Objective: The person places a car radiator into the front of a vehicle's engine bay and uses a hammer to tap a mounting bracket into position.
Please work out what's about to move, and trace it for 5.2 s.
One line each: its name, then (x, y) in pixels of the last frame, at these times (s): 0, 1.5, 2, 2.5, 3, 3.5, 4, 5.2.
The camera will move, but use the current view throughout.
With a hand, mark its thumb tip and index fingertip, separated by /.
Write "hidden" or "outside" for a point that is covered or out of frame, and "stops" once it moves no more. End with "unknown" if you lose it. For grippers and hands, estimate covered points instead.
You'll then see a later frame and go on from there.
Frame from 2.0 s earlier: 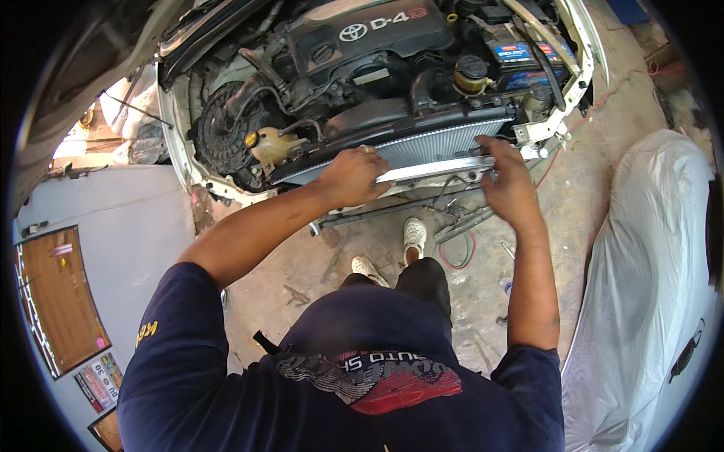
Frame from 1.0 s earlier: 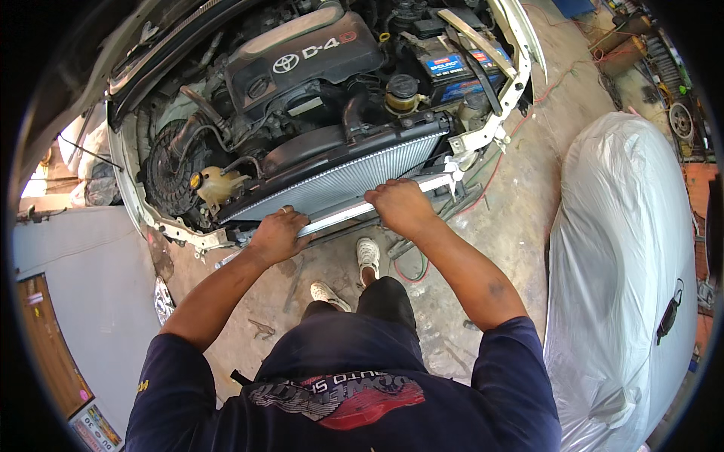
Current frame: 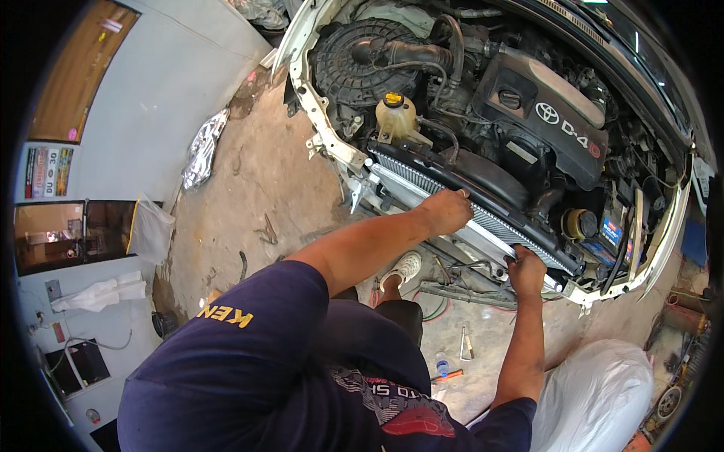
left hand: (458, 224)/(457, 218) (418, 201)/(415, 190) (419, 205)/(417, 194) (426, 202)/(427, 199) (424, 200)/(422, 198) (425, 199)/(424, 189) (428, 198)/(426, 188) (424, 198)/(416, 188)
right hand: (510, 260)/(514, 251) (509, 254)/(509, 245) (507, 258)/(508, 250) (512, 257)/(518, 251) (510, 255)/(517, 246) (513, 255)/(515, 244) (524, 253)/(537, 244) (492, 273)/(491, 276)

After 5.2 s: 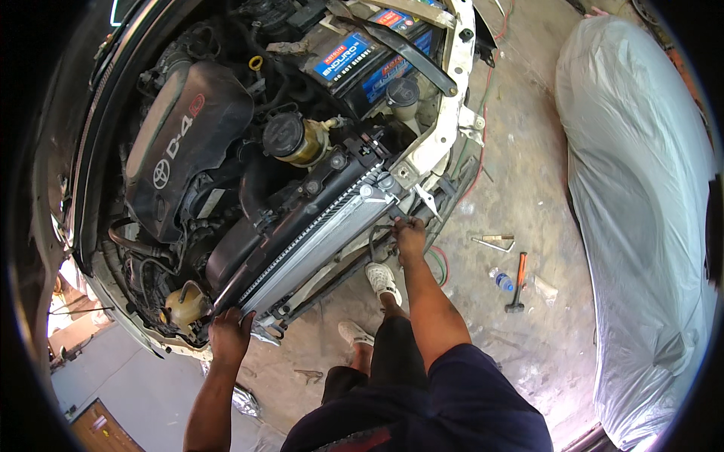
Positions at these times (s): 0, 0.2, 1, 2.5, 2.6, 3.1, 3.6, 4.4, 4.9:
silver finned car radiator: (317, 249) (318, 249) (312, 253) (290, 282) (291, 283) (294, 284) (339, 250) (293, 272) (293, 272)
left hand: (251, 314)/(239, 321) (253, 315)/(241, 320) (255, 315)/(243, 318) (243, 339)/(225, 333) (244, 335)/(228, 332) (244, 335)/(231, 329) (234, 369)/(224, 362) (284, 400)/(277, 394) (299, 358)/(287, 349)
right hand: (396, 218)/(403, 217) (397, 219)/(403, 217) (404, 220)/(403, 217) (407, 204)/(416, 204) (407, 203)/(418, 204) (413, 203)/(422, 206) (411, 200)/(433, 192) (348, 317)/(348, 302) (309, 312)/(301, 298)

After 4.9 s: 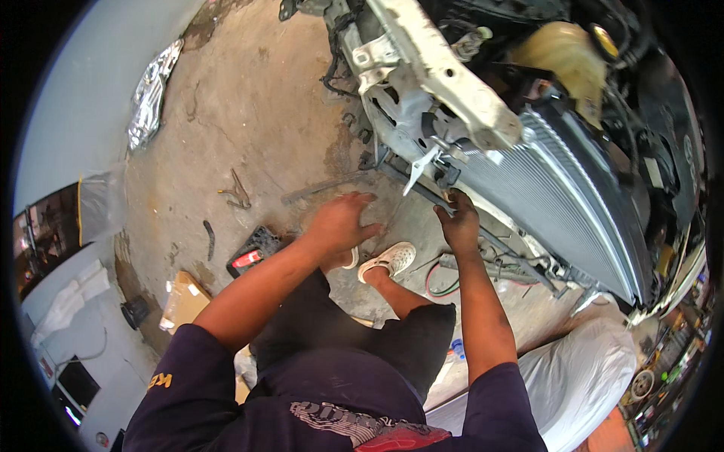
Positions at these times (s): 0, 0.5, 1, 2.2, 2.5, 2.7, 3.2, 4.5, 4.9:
silver finned car radiator: (549, 209) (554, 204) (543, 202) (553, 192) (553, 194) (552, 186) (551, 184) (549, 196) (540, 159)
left hand: (376, 228)/(371, 197) (430, 193)/(432, 159) (437, 185)/(438, 169) (438, 169)/(424, 153) (430, 159)/(416, 144) (427, 158)/(413, 147) (430, 158)/(415, 150) (593, 279)/(623, 275) unknown
right hand: (438, 208)/(453, 192) (452, 187)/(466, 184) (457, 183)/(463, 180) (442, 175)/(453, 171) (455, 195)/(470, 182) (519, 251)/(531, 253) (554, 258)/(554, 270) (578, 281)/(575, 273) (583, 274)/(575, 266)

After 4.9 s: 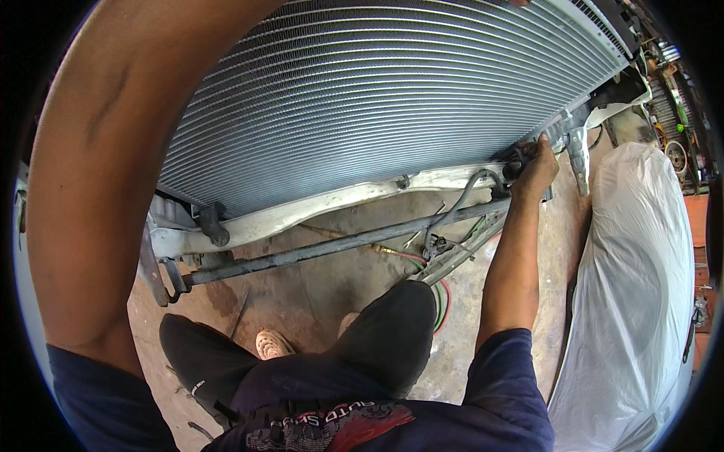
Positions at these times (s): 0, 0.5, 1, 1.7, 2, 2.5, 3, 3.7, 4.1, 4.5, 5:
silver finned car radiator: (362, 96) (356, 95) (358, 98) (425, 76) (461, 99) (459, 84) (444, 78) outside outside outside (439, 29)
right hand: (543, 138)/(526, 142) (542, 143)/(528, 145) (548, 151)/(535, 150) (372, 352)/(375, 354) (359, 352)/(361, 351) (339, 353)/(343, 349) (390, 326)/(393, 323) (614, 99)/(618, 108) (616, 133)/(623, 132) (617, 133)/(622, 138) (617, 137)/(625, 138)

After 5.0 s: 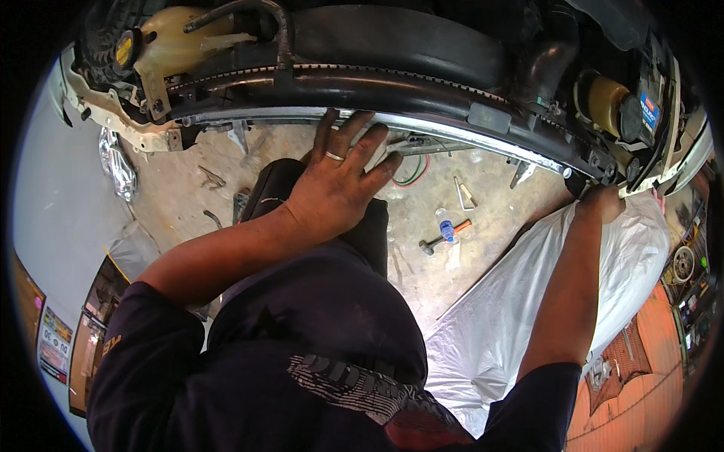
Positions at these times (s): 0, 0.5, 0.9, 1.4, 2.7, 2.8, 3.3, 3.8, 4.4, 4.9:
silver finned car radiator: (390, 122) (388, 124) (381, 121) (374, 115) (382, 115) (380, 114) (385, 118) (391, 117) (412, 124) (423, 129)
left hand: (369, 183)/(393, 159) (361, 180)/(380, 143) (359, 182)/(379, 148) (245, 206)/(258, 172) (210, 148)/(214, 106) (207, 145)/(216, 105) (205, 145)/(215, 115) (203, 145)/(213, 112) (321, 149)/(352, 104) (331, 139)/(351, 105)
right hand: (598, 185)/(606, 194) (597, 181)/(604, 189) (600, 187)/(603, 190) (603, 181)/(605, 187) (610, 177)/(609, 186) (610, 177)/(609, 185) (604, 172)/(609, 183) (593, 164)/(600, 174) (605, 180)/(615, 193) (605, 179)/(611, 191)

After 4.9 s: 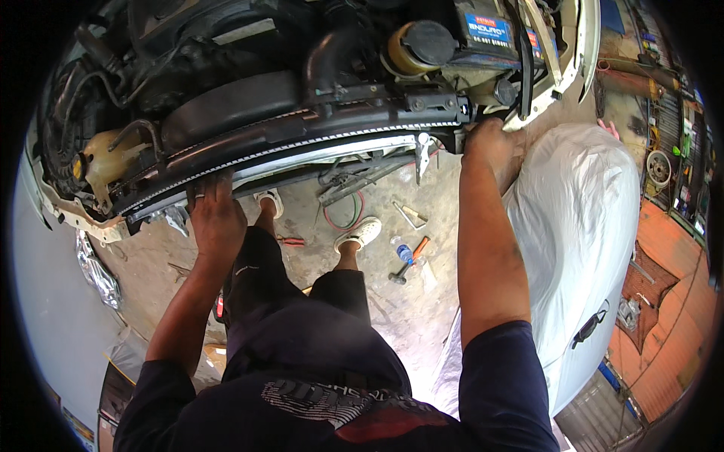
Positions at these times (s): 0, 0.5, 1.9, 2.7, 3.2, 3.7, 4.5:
silver finned car radiator: (294, 165) (302, 158) (311, 161) (302, 154) (327, 157) (304, 149) (311, 151)
orange-handled hammer: (409, 261) (409, 261) (409, 261) (409, 261) (409, 261) (411, 259) (403, 296)
small round rubber mount: hidden hidden (457, 208) (503, 39) hidden hidden hidden
left hand: (225, 200)/(227, 169) (212, 203)/(216, 169) (362, 202)/(374, 157) (350, 181)/(351, 133) (339, 145)/(325, 98) (371, 78)/(316, 68) (367, 91)/(328, 74)
right hand: (499, 124)/(516, 132) (492, 123)/(517, 134) (446, 206)/(451, 196) (501, 59)/(515, 48) (386, 268)/(389, 263) (401, 276)/(400, 275) (404, 291)/(402, 287)

